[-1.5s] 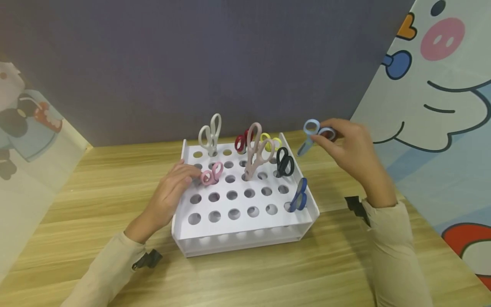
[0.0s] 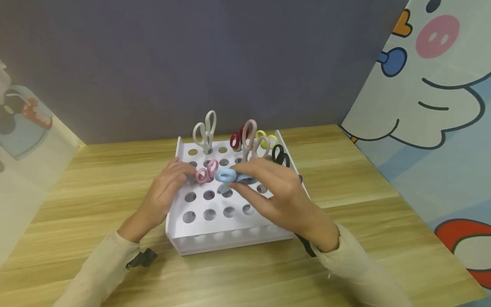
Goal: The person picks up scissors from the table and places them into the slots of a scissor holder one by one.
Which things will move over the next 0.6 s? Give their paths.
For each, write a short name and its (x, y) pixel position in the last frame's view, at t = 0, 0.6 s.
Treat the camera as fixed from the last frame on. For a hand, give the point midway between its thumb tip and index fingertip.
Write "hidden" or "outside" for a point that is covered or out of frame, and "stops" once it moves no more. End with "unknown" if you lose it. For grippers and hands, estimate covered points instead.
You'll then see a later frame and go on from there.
light blue scissors: (230, 177) (210, 200)
right hand: (232, 183) (210, 205)

